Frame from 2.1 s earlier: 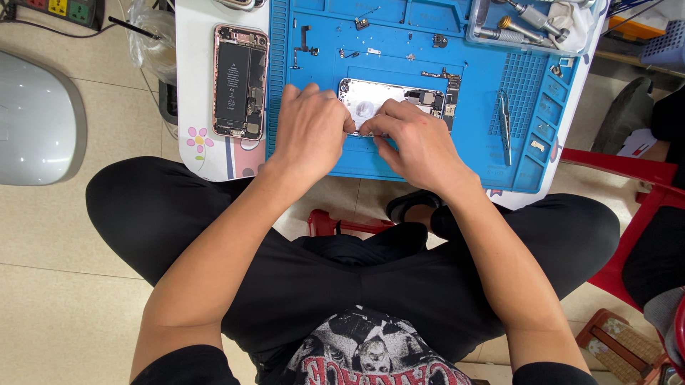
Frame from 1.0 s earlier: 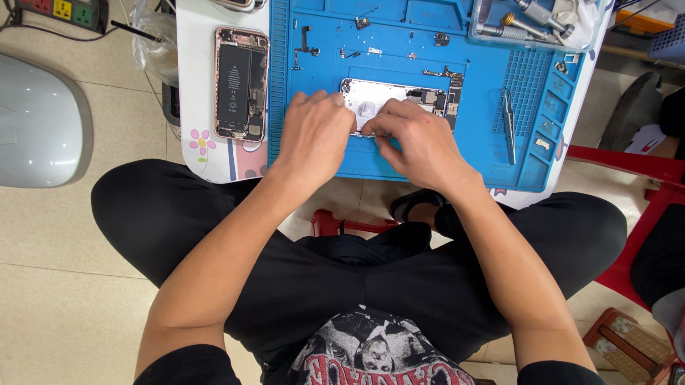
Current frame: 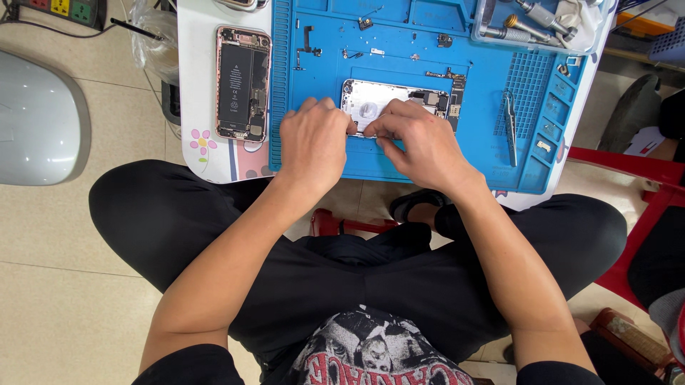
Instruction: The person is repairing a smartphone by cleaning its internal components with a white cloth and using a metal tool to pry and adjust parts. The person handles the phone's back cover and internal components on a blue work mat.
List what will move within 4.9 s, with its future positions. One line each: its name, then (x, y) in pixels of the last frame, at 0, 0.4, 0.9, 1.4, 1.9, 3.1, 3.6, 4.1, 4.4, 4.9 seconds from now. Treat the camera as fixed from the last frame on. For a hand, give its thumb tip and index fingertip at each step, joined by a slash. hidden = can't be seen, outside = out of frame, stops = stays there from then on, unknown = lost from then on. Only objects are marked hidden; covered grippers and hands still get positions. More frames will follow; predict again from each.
left hand: (340, 135)/(349, 132) (342, 137)/(348, 135) (342, 132)/(349, 134) (338, 134)/(350, 132) (337, 131)/(346, 136) (338, 133)/(347, 139) (343, 133)/(345, 138) (354, 130)/(349, 137) (353, 126)/(352, 130) (344, 134)/(349, 133)

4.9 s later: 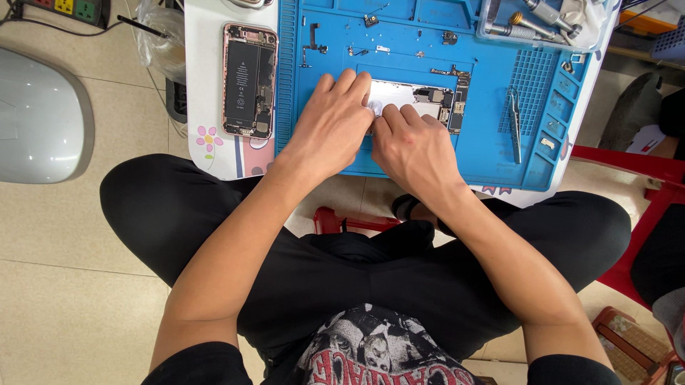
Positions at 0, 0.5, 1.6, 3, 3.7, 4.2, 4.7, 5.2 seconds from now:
silver phone back housing: (397, 108) (398, 110) (406, 112) (410, 127) (412, 125) (419, 109) stops
metal tweezers: (515, 124) (515, 124) (515, 124) (515, 124) (515, 124) (516, 124) (581, 140) (475, 162)
left hand: (350, 132)/(355, 130) (358, 131)/(356, 130) (362, 133)/(362, 133) (363, 132)/(393, 105) (360, 129)/(378, 118) (376, 112)/(388, 105) (382, 111)/(393, 105) (383, 112)/(393, 108)
right hand: (382, 136)/(389, 136) (382, 136)/(390, 135) (395, 134)/(391, 139) (397, 153)/(386, 146) (464, 148)/(456, 144) (511, 127)/(520, 122) (598, 126)/(620, 110) (453, 150)/(448, 141)

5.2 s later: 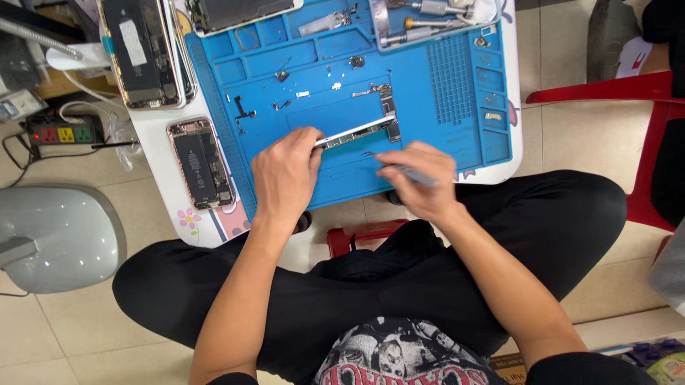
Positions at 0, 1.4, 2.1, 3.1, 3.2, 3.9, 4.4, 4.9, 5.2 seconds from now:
metal tweezers: (405, 170) (362, 165) (357, 171) (352, 168) (355, 166) (487, 107) (476, 102) (464, 104) (462, 104)
left hand: (317, 150)/(320, 146) (315, 151)/(320, 143) (310, 152)/(316, 145) (302, 146)/(311, 147) (301, 146)/(312, 146) (307, 152)/(307, 151) (311, 154)/(313, 145) stops
right hand: (380, 167)/(375, 159) (342, 154)/(332, 156) (338, 159)/(330, 162) (335, 161)/(326, 163) (336, 161)/(327, 163) (461, 108)/(471, 87) (455, 94)/(454, 96) (449, 98)/(446, 95) (446, 98)/(443, 95)

